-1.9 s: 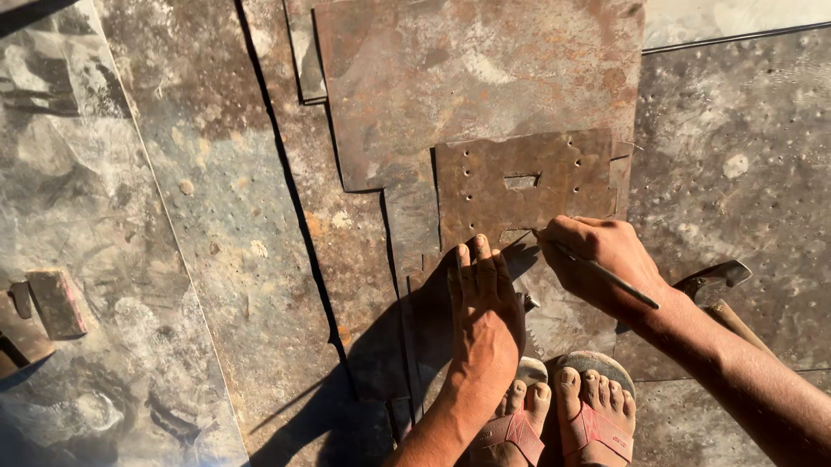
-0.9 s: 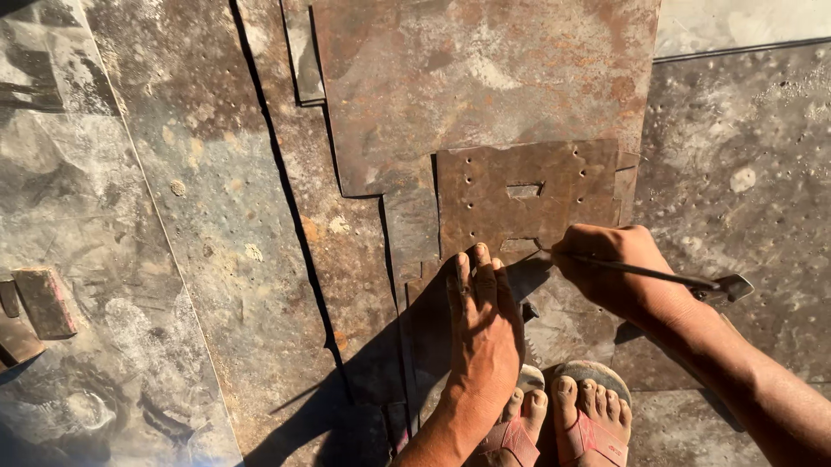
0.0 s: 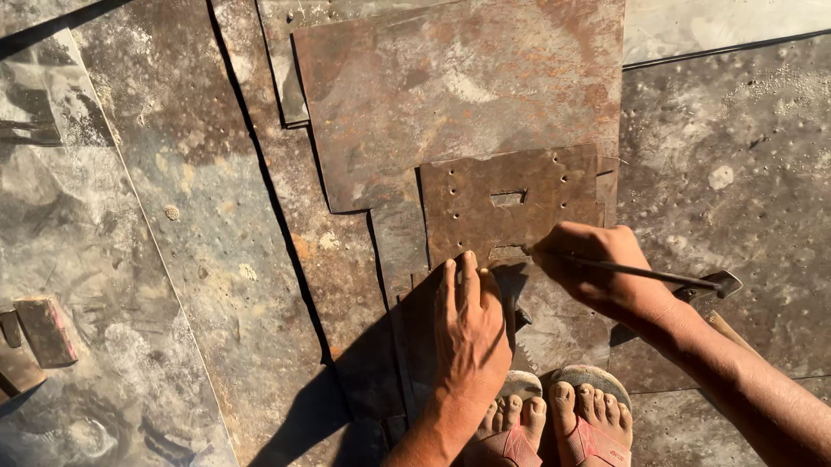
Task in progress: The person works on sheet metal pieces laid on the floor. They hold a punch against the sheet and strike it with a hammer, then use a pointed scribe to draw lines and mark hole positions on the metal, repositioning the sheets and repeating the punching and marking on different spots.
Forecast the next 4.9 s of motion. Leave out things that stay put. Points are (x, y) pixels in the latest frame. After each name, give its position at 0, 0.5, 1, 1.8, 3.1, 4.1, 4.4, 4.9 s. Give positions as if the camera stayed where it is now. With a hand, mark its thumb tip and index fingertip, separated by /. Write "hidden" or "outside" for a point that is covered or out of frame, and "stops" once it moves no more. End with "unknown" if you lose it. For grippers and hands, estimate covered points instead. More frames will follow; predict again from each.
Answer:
thin pointed metal scribe: (621, 270) (605, 236) (610, 247) (618, 234) (604, 243) (579, 282) (615, 270) (590, 273)
left hand: (489, 308)/(485, 278) (558, 301)/(522, 237) (561, 312)/(522, 244) (564, 324)/(527, 253) (563, 326)/(523, 249) (555, 331)/(520, 256) (559, 332)/(523, 251) (558, 322)/(526, 253)
right hand: (540, 256)/(546, 253) (522, 226)/(524, 219) (526, 235)/(527, 226) (552, 230)/(554, 226) (520, 229)/(522, 222) (526, 255)/(519, 229) (546, 234)/(541, 217) (540, 230)/(551, 232)

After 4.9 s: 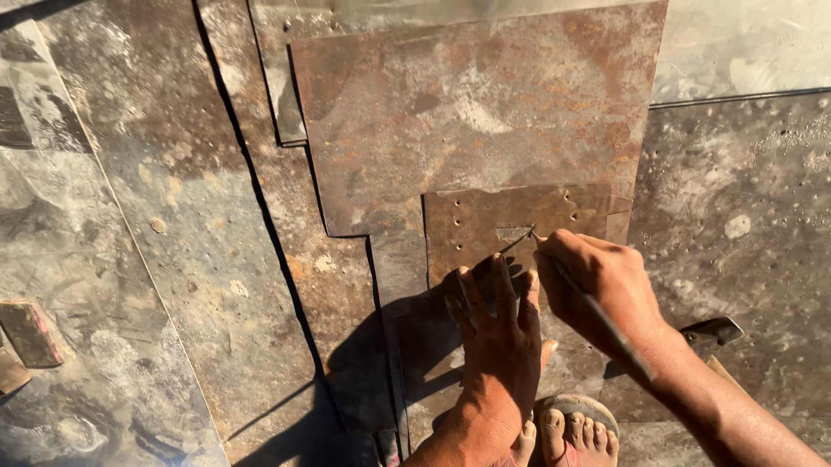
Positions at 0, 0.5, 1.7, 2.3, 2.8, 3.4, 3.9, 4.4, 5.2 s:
thin pointed metal scribe: (592, 305) (557, 289) (561, 276) (553, 266) (561, 207) (631, 278) (611, 299) (603, 320) (689, 405)
wooden-handled hammer: (717, 365) (717, 365) (717, 365) (717, 365) (717, 365) (717, 365) (717, 365) (717, 365) (712, 348)
left hand: (554, 341)/(527, 273) (541, 329)/(521, 286) (551, 342)/(524, 284) (546, 327)/(521, 258) (547, 327)/(525, 251) (555, 332)/(535, 261) (505, 303)/(501, 292) (500, 357)/(489, 361) (451, 301)/(512, 215)
right hand: (544, 256)/(555, 259) (532, 255)/(538, 255) (533, 254)/(543, 251) (536, 228)/(548, 233) (537, 208)/(544, 220) (566, 234)/(564, 213) (564, 254)/(558, 225) (551, 266)/(548, 238) (652, 376)/(677, 343)

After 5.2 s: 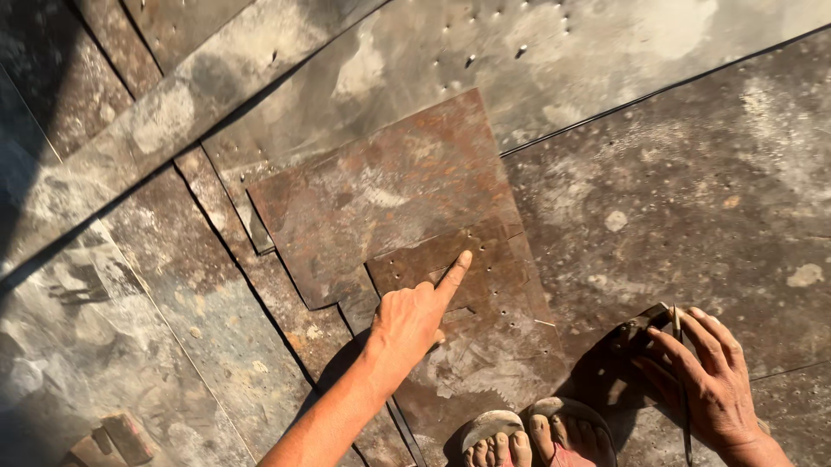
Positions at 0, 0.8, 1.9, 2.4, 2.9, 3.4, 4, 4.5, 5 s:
thin pointed metal scribe: (683, 387) (644, 389) (621, 457) outside outside outside outside (412, 463) outside
wooden-handled hammer: (652, 327) (713, 383) outside outside outside outside outside outside outside
left hand: (438, 337)/(462, 252) (405, 337)/(429, 258) (617, 405)/(634, 406) (562, 459)/outside (537, 411)/(563, 404) (547, 409)/(566, 401) (543, 392)/(563, 377) (540, 379)/(563, 369) (543, 384)/(564, 386)
right hand: (646, 365)/(652, 328) (623, 350)/(621, 319) (604, 420)/(608, 421) outside outside outside (411, 450)/outside (407, 425)/(409, 449) (412, 455)/outside

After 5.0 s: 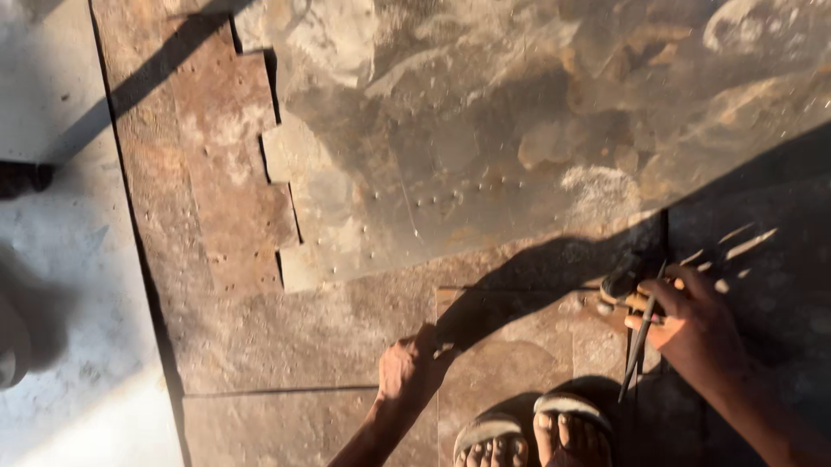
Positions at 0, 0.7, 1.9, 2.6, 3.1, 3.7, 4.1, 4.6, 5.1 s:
thin pointed metal scribe: (641, 337) (520, 405) (503, 386) stops
wooden-handled hammer: (641, 300) (677, 308) (664, 306) (510, 444) (560, 384) (583, 351) (593, 440) (598, 389) (635, 393)
short steel punch: hidden (442, 383) (436, 343) (461, 367) (444, 341) (461, 288) (491, 315) (469, 296) (570, 286)
left hand: (457, 350)/(439, 336) (437, 371)/(438, 345) (452, 335)/(446, 321) (455, 355)/(454, 334) (459, 336)/(451, 326) (478, 293)/(473, 284) (481, 316)/(484, 292) (487, 298)/(485, 290) (576, 295)/(580, 281)
right hand: (630, 319)/(642, 285) (526, 383)/(502, 360) (649, 306)/(682, 303) (537, 428)/(548, 423) (555, 385)/(567, 389) (582, 359)/(595, 380) (563, 393)/(562, 386) (590, 391)/(593, 403) (627, 400)/(624, 398)

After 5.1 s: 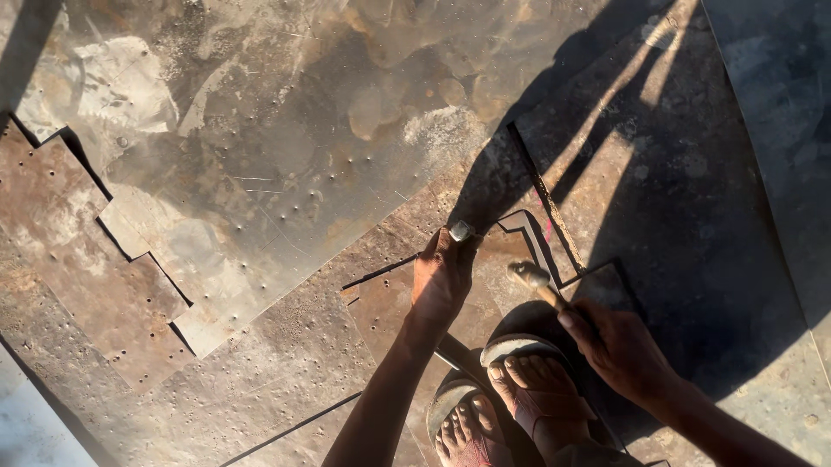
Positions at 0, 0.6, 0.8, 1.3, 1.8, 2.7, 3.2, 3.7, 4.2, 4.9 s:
thin pointed metal scribe: (447, 359) (447, 359) (447, 359) (447, 359) (447, 359) (439, 350) (451, 337) (469, 330) (481, 309) (402, 276)
wooden-handled hammer: (561, 306) (559, 280) (577, 272) (609, 273) (606, 328) (649, 247) (649, 247) (649, 247) (649, 247) hidden
short steel punch: (460, 233) (484, 248) (469, 237) (501, 252) (540, 278) (352, 376) (349, 395) stops
left hand: (475, 238)/(472, 224) (487, 256)/(484, 236) (482, 242)/(478, 231) (519, 259)/(510, 250) (517, 284)/(531, 261) (369, 379)/(352, 392) (407, 343)/(395, 331) (409, 326)/(421, 332) (457, 324)/(405, 290) (486, 332)/(413, 292)
right hand: (564, 315)/(565, 313) (562, 293)/(563, 287) (581, 284)/(582, 281) (609, 286)/(607, 305) (608, 338)/(612, 332) (448, 350)/(463, 332) (453, 310)/(440, 293) (471, 337)/(453, 337) (470, 294)/(456, 271) (387, 292)/(376, 288)

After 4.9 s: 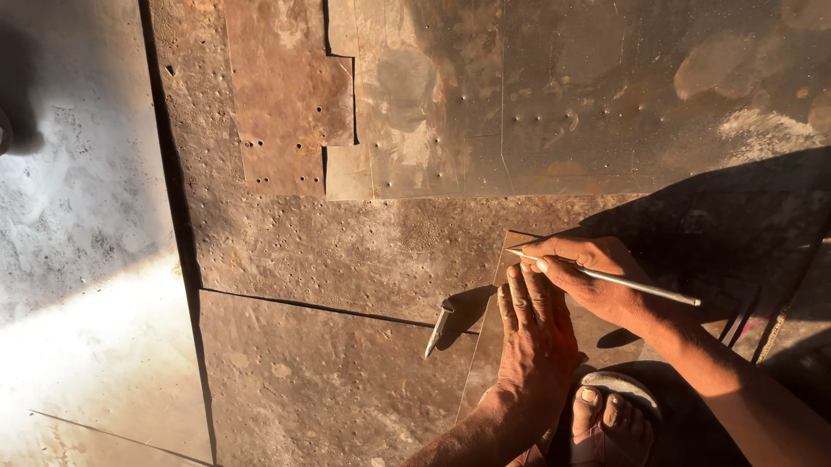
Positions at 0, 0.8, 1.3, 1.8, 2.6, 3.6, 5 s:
thin pointed metal scribe: (602, 276) (598, 273) (614, 286) (606, 276) (587, 293) (676, 307) (771, 389)
left hand: (580, 354)/(545, 274) (568, 350)/(544, 281) (565, 351)/(546, 284) (573, 356)/(546, 281) (566, 371)/(544, 313) (581, 344)/(550, 266) (622, 373)/(657, 320)
right hand: (533, 262)/(517, 247) (527, 258)/(520, 247) (551, 263)/(545, 254) (533, 259)/(524, 247) (527, 278)/(515, 257) (593, 263)/(583, 246) (696, 326)/(696, 303)

